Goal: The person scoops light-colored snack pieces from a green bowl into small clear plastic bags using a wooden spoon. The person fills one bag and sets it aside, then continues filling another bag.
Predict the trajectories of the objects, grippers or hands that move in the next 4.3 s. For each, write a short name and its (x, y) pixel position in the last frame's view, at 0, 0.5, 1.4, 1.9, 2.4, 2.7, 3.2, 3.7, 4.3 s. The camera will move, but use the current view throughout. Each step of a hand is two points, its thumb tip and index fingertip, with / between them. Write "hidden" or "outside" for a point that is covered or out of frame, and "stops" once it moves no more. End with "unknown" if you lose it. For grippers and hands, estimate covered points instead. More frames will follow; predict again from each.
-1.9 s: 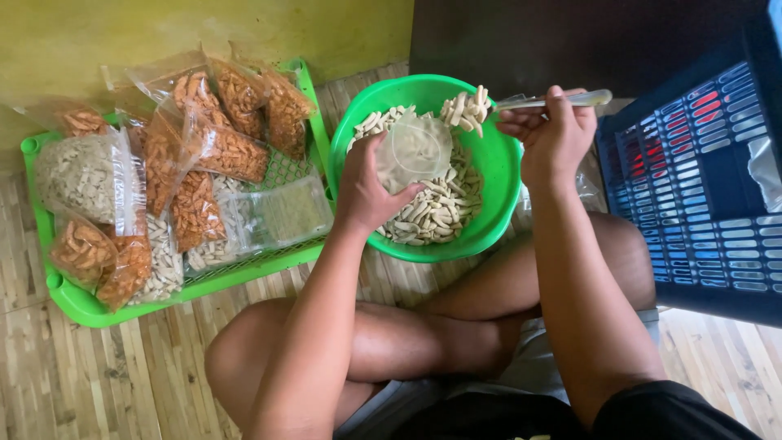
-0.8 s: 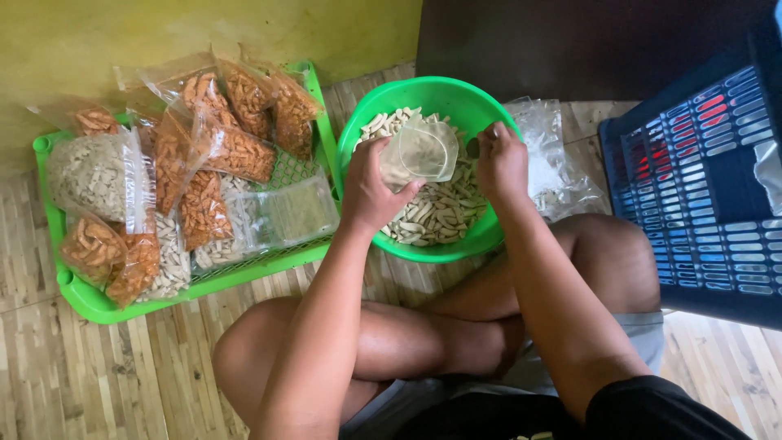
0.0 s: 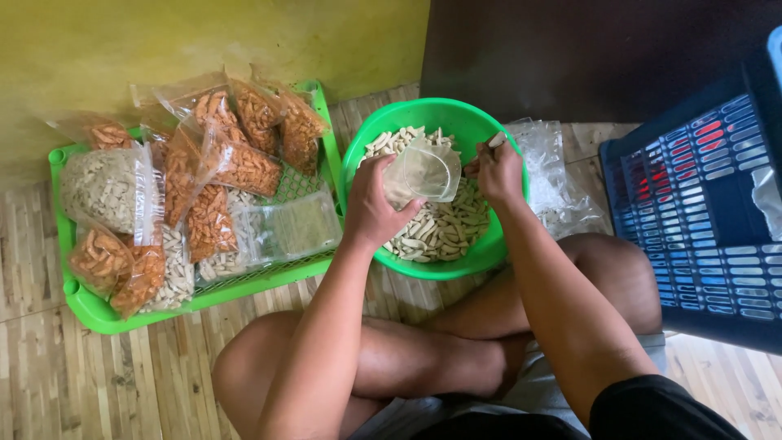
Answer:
long metal spoon: (483, 154) (474, 153) (511, 119) (524, 118) (533, 121) (492, 147) (483, 152) (498, 143) (499, 122)
right hand: (483, 144)/(484, 149) (476, 139)/(476, 146) (536, 100)/(537, 107) (548, 97)/(546, 104) (565, 110)/(559, 115) (491, 142)/(497, 145) (480, 144)/(478, 153) (515, 126)/(513, 135) (511, 105)/(511, 111)

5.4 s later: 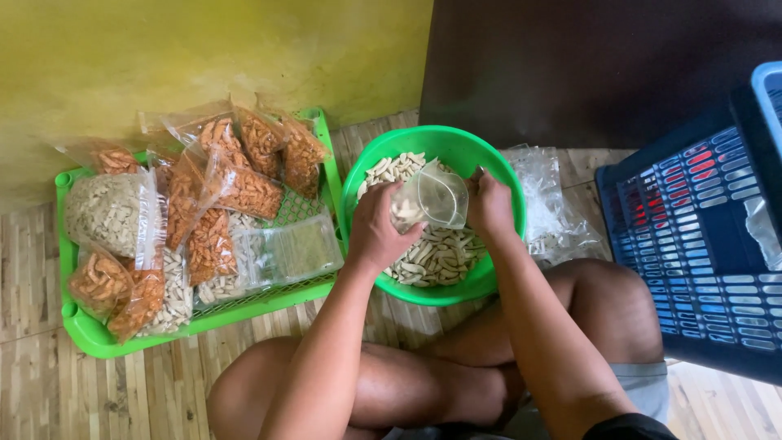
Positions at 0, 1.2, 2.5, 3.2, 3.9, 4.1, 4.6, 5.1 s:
long metal spoon: (475, 178) (476, 184) (511, 171) (482, 179) (478, 179) (477, 180) (485, 178) (521, 157)
right hand: (468, 180)/(472, 188) (478, 172)/(479, 176) (527, 158)/(528, 158) (477, 181)/(483, 187) (468, 178)/(472, 185) (470, 177)/(470, 188) (495, 166)/(499, 169) (539, 140)/(543, 145)

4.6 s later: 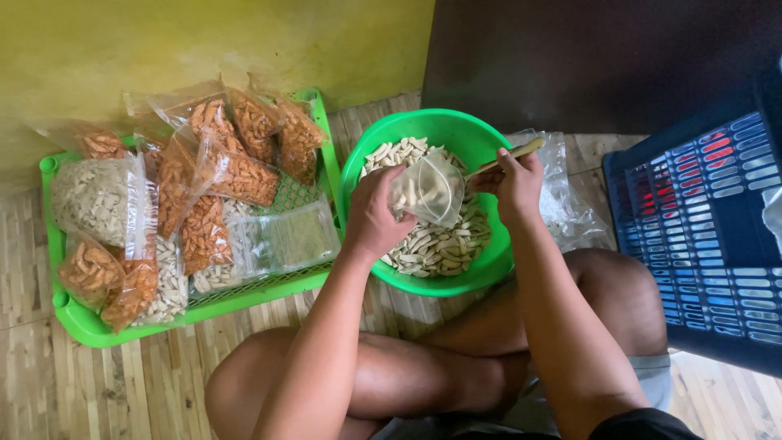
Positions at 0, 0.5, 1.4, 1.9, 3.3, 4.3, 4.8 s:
long metal spoon: (491, 165) (531, 143) (504, 147) (540, 145) (507, 160) (539, 144) (493, 167)
left hand: (405, 215)/(402, 169) (407, 216)/(404, 169) (407, 217)/(405, 170) (413, 219)/(414, 157) (406, 215)/(407, 168) stops
right hand: (501, 152)/(505, 156) (551, 125)/(554, 130) (520, 132)/(524, 133) (561, 135)/(564, 137) (517, 146)/(519, 154) (565, 133)/(562, 138) (492, 164)/(490, 168)

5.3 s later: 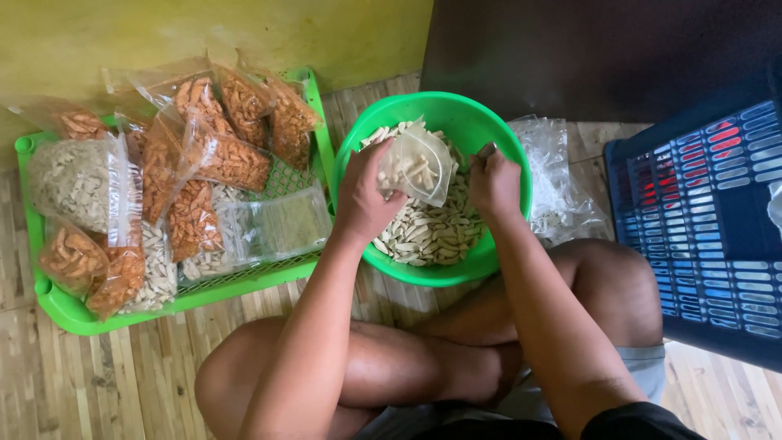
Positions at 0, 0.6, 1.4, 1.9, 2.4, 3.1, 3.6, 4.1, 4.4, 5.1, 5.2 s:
long metal spoon: (481, 156) (480, 162) (522, 136) (537, 128) (482, 156) (480, 158) (528, 132) (501, 133) (484, 139) (480, 144) (482, 146)
left hand: (399, 194)/(391, 141) (394, 193)/(388, 138) (422, 194)/(395, 145) (420, 190)/(394, 147) (409, 195)/(394, 151) stops
right hand: (473, 159)/(480, 166) (480, 153)/(482, 157) (536, 123)/(545, 122) (550, 117)/(552, 122) (481, 152)/(487, 158) (479, 151)/(483, 156) (549, 116)/(553, 121) (506, 118)/(517, 122) (478, 135)/(475, 152) (466, 147)/(471, 152) (463, 151)/(469, 156)

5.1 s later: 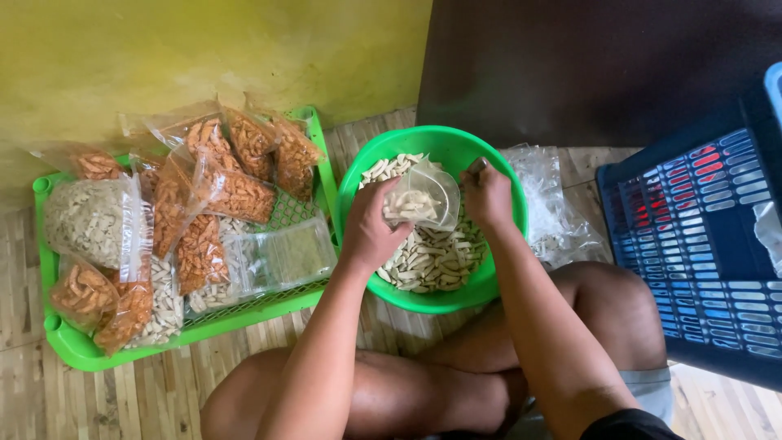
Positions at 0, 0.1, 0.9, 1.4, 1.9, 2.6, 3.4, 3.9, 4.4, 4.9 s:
long metal spoon: (474, 171) (477, 173) (496, 165) (501, 152) (514, 151) (467, 178) (503, 160) (506, 162) (518, 158) (478, 185)
right hand: (461, 175)/(467, 179) (459, 179)/(465, 183) (506, 149)/(512, 152) (507, 137)/(516, 141) (530, 140)/(543, 138) (461, 182)/(465, 187) (520, 144)/(526, 149) (510, 150)/(522, 150) (528, 144)/(536, 147) (478, 182)/(484, 185)

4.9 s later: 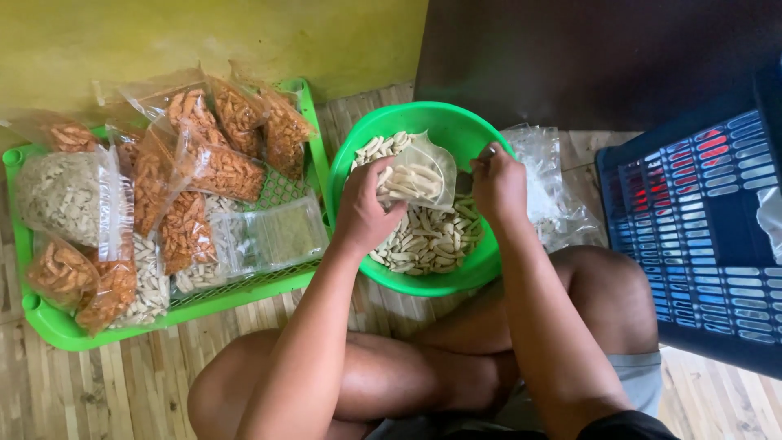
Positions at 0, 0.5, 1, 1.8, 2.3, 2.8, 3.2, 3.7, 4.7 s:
long metal spoon: (477, 165) (468, 166) (488, 155) (461, 155) (496, 145) (465, 168) (463, 170) (525, 130) (501, 138)
right hand: (476, 162)/(483, 165) (460, 163)/(468, 166) (495, 144)/(501, 149) (450, 149)/(460, 154) (501, 138)/(510, 137) (452, 170)/(455, 176) (455, 169)/(460, 171) (535, 112)/(544, 116) (503, 126)/(508, 130)

